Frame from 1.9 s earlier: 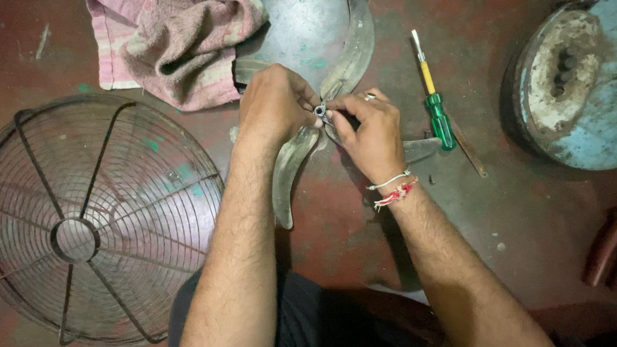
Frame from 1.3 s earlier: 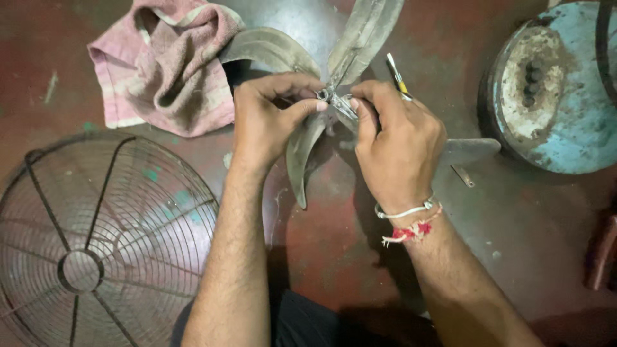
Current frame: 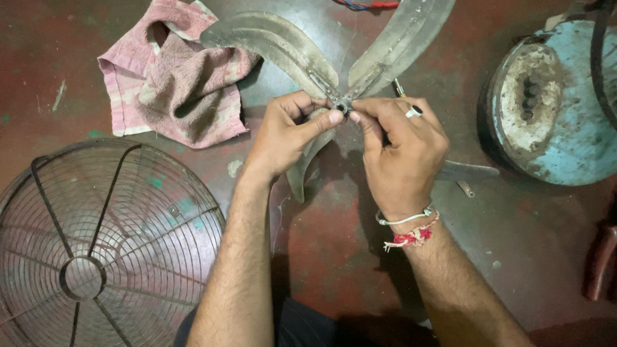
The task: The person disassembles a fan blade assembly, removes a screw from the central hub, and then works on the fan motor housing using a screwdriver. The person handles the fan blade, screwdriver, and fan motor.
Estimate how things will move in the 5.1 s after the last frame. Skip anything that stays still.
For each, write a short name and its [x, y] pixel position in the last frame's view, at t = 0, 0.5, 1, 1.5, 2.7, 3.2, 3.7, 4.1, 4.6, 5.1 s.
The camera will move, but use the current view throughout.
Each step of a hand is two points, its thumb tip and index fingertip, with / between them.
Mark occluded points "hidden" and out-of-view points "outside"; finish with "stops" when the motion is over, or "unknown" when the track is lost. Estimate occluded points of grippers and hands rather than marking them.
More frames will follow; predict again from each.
grey four-blade fan propeller: [342, 103] [344, 106] [344, 106] [345, 109] [348, 112] stops
left hand: [338, 117]/[339, 108] [339, 118]/[341, 111] [339, 119]/[339, 113] [340, 119]/[340, 115] [344, 125]/[340, 121] [343, 123]/[341, 122] [343, 125]/[342, 122] stops
right hand: [355, 110]/[361, 104] [357, 112]/[360, 104] [357, 117]/[358, 107] [360, 114]/[361, 105] [358, 118]/[365, 119] stops

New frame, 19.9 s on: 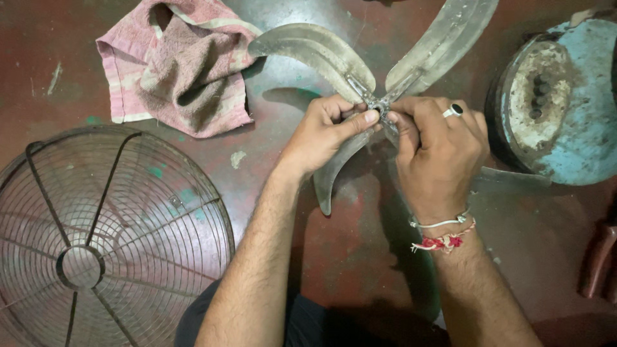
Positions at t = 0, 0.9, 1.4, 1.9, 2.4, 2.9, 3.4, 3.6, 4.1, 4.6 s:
grey four-blade fan propeller: [380, 106] [377, 104] [307, 73] [311, 80] [324, 88] [330, 86] [343, 98] [343, 96] [345, 99] [347, 102]
small metal screw: [388, 114] hidden hidden hidden hidden hidden [372, 101] [354, 104] stops
left hand: [373, 117]/[376, 116] [370, 114]/[374, 114] [299, 73]/[304, 85] [305, 80]/[308, 93] [318, 89]/[320, 101] [321, 86]/[325, 98] [333, 106]/[340, 110] [335, 105]/[343, 105] [336, 106]/[345, 109] [340, 108]/[347, 111]
right hand: [394, 111]/[400, 115] [389, 104]/[402, 112] [418, 129]/[423, 126] [449, 135]/[457, 129] [438, 155]/[447, 154] [430, 172]/[433, 165] [376, 105]/[378, 88] [364, 105]/[361, 93] [362, 108]/[361, 97] [360, 105]/[367, 100]

